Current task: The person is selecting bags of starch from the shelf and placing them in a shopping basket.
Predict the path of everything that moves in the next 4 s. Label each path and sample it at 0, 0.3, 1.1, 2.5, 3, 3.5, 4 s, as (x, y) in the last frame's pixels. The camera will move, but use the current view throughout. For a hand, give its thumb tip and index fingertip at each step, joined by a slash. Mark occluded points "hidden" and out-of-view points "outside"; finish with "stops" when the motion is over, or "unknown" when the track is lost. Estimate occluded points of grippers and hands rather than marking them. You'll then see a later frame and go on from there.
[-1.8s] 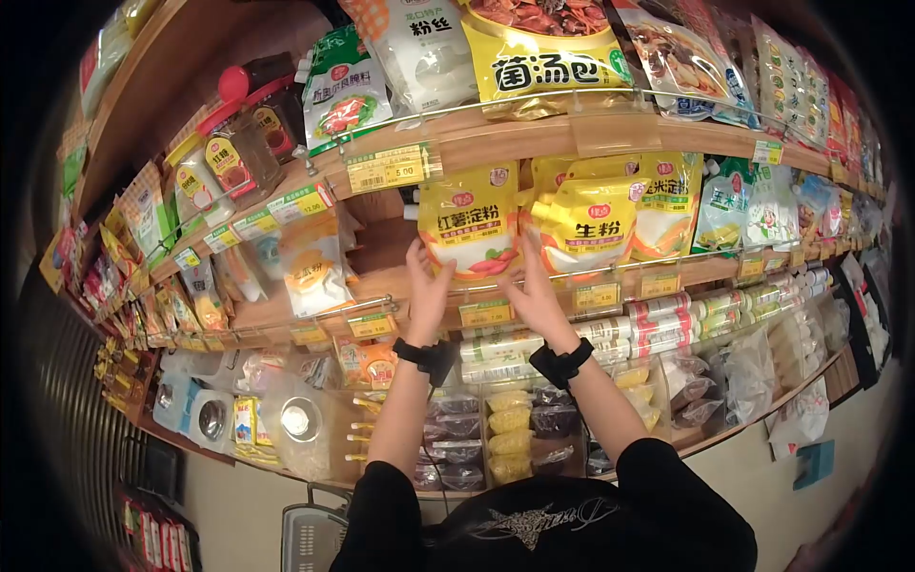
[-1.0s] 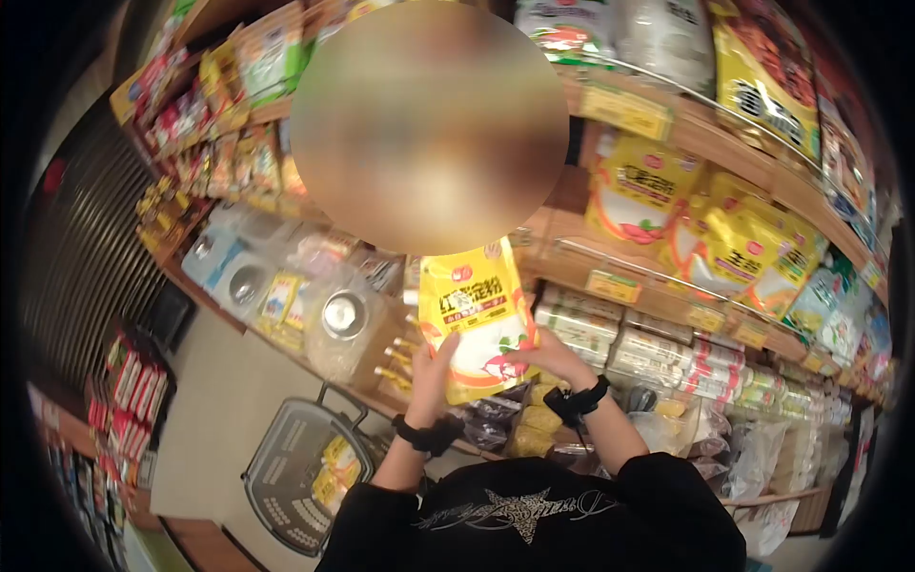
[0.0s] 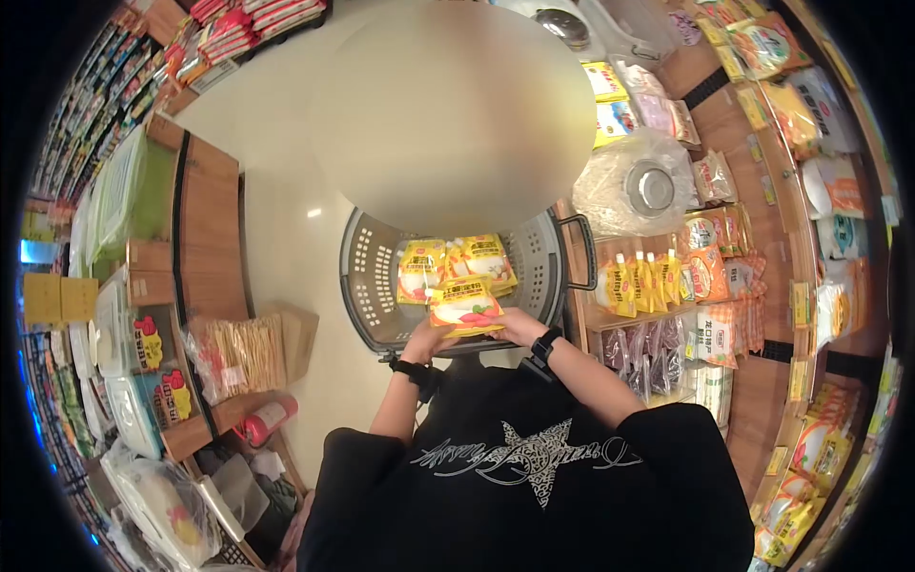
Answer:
yellow sweet potato starch bag: (465, 306) (444, 284) (427, 268) stops
yellow sweet potato starch bag: (825, 429) (825, 429) (825, 429) (807, 425) (770, 390) (608, 323) (472, 311)
left hand: (454, 324)/(453, 316) (431, 313)/(421, 305) (626, 361)/(626, 349) (815, 449)/(821, 444) (774, 442)/(780, 425) (622, 378)/(622, 342) (460, 327)/(457, 316)
right hand: (485, 318)/(477, 313) (470, 312)/(465, 308) (694, 393)/(689, 381) (798, 476)/(810, 479) (757, 465)/(757, 455) (652, 367)/(637, 360) (493, 323)/(488, 325)

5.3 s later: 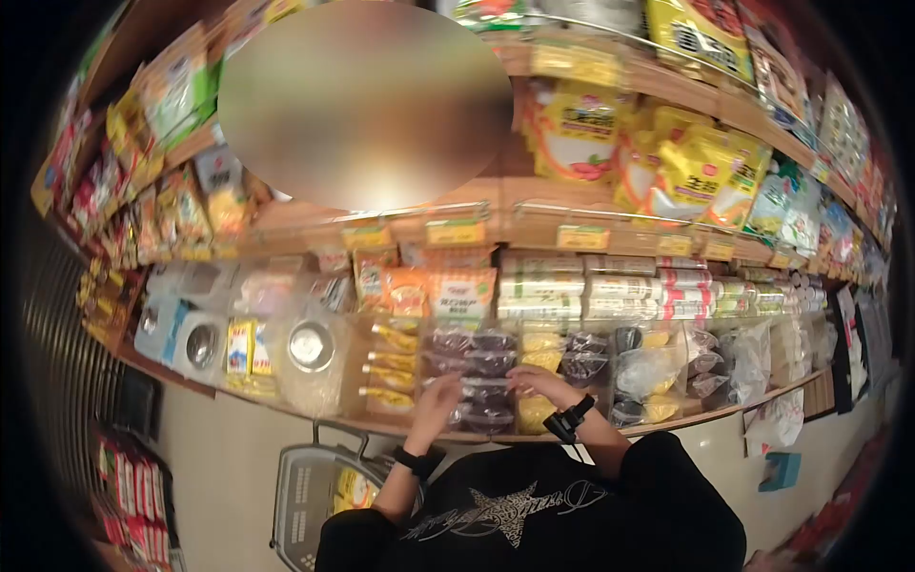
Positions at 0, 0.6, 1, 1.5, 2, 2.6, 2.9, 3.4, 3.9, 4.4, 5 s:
yellow sweet potato starch bag: (578, 134) (575, 141) (565, 148) (558, 166) (434, 304) (352, 474) (370, 515) (374, 533) (361, 532) stops
left hand: (456, 392)/(459, 380) (570, 146)/(562, 133) (578, 156)/(572, 154) (558, 180)/(552, 168) (422, 337)/(420, 321) (344, 516)/(335, 502) (350, 545)/(350, 540) (352, 563)/(348, 562) (352, 535)/(350, 530) (398, 446)/(399, 436) (574, 263)/(575, 247)
right hand: (515, 375)/(507, 376) (593, 170)/(598, 155) (588, 172)/(612, 141) (587, 183)/(604, 153) (481, 357)/(462, 333) (344, 496)/(346, 493) (347, 531)/(351, 529) (348, 537)/(348, 534) (346, 490)/(347, 489) (489, 391)/(481, 387) (644, 257)/(632, 244)

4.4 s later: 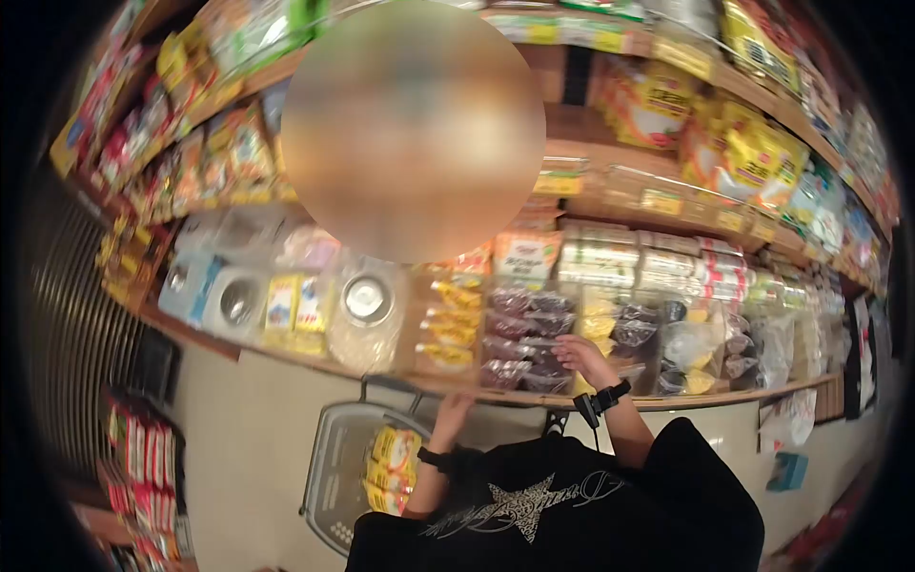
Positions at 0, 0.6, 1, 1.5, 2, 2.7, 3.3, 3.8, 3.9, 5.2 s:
yellow sweet potato starch bag: (653, 106) (650, 109) (648, 112) (636, 120) (626, 129) (501, 342) (383, 482) (406, 501) (394, 504) (396, 477)
left hand: (470, 398)/(469, 388) (667, 219)/(665, 207) (651, 130)/(640, 114) (643, 126)/(634, 129) (620, 119)/(621, 123) (516, 386)/(486, 355) (379, 516)/(360, 502) (404, 525)/(399, 519) (398, 528)/(393, 522) unknown
right hand: (568, 341)/(558, 339) (717, 222)/(706, 211) (669, 128)/(674, 114) (665, 128)/(669, 118) (675, 142)/(663, 131) (544, 358)/(524, 343) (387, 493)/(382, 487) (402, 496)/(404, 496) (395, 499)/(396, 499) unknown

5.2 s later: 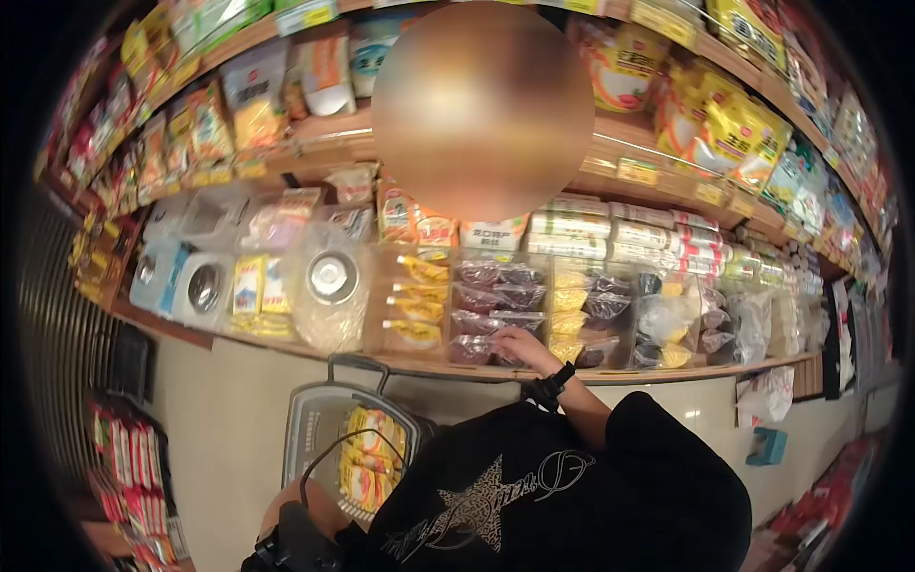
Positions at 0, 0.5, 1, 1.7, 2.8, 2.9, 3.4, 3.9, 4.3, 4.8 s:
yellow sweet potato starch bag: (620, 69) (611, 77) (602, 87) (591, 89) (584, 111) (589, 109) (594, 120) (561, 231) (470, 358) (360, 463)

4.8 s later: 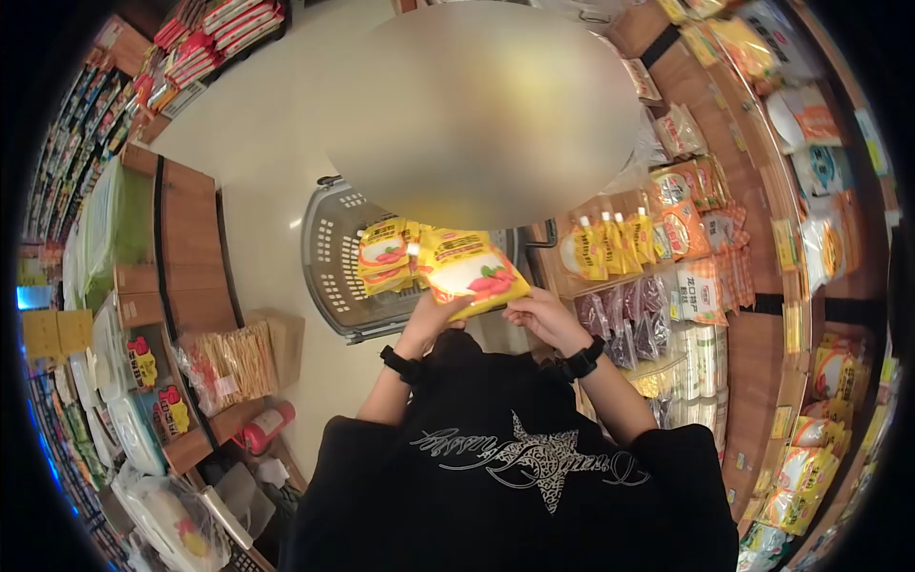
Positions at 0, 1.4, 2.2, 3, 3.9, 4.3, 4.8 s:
yellow sweet potato starch bag: (470, 270) (447, 238) hidden hidden hidden hidden hidden
yellow sweet potato starch bag: (835, 369) (835, 369) (835, 369) (834, 370) (762, 339) (580, 284) (449, 285)
left hand: (469, 299)/(466, 288) (528, 283)/(533, 281) (846, 404)/(845, 394) (848, 360)/(850, 348) (758, 391)/(763, 358) (586, 331)/(581, 309) (427, 295)/(433, 291)
right hand: (514, 299)/(508, 297) (617, 283)/(608, 277) (841, 411)/(842, 397) (843, 389)/(843, 380) (770, 403)/(770, 372) (620, 328)/(603, 307) (463, 284)/(452, 280)

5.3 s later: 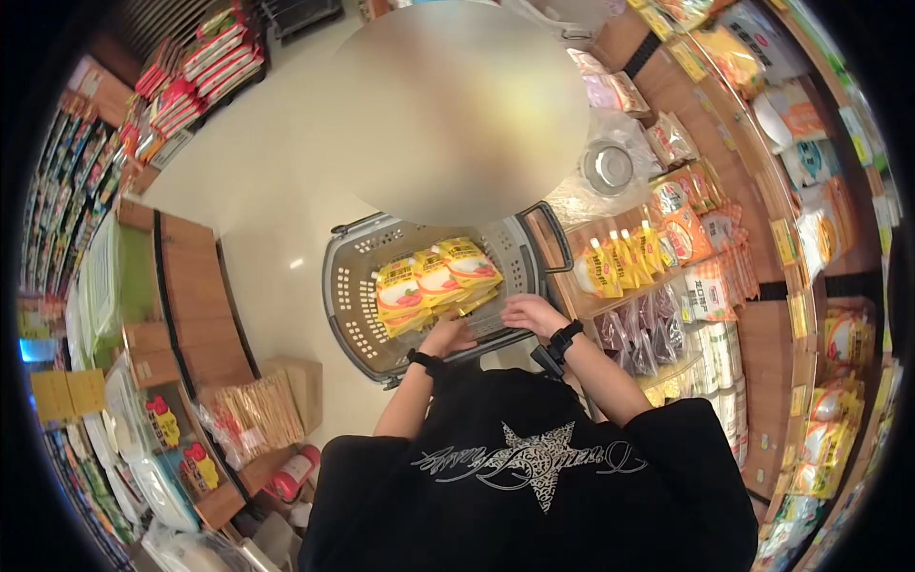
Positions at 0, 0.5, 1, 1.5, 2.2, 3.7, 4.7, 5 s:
yellow sweet potato starch bag: (846, 337) (846, 337) (841, 338) (836, 339) (830, 325) (621, 323) (399, 289) (399, 289)
left hand: (468, 320)/(467, 315) (601, 325)/(601, 322) (790, 390)/(784, 382) (849, 334)/(847, 331) (851, 318)/(852, 310) (630, 376)/(623, 350) (400, 335)/(399, 333) (432, 327)/(436, 328)
right hand: (511, 304)/(506, 302) (656, 330)/(646, 324) (809, 413)/(808, 397) (856, 358)/(855, 351) (853, 343)/(853, 340) (649, 376)/(634, 362) (448, 313)/(448, 317) (519, 287)/(512, 288)

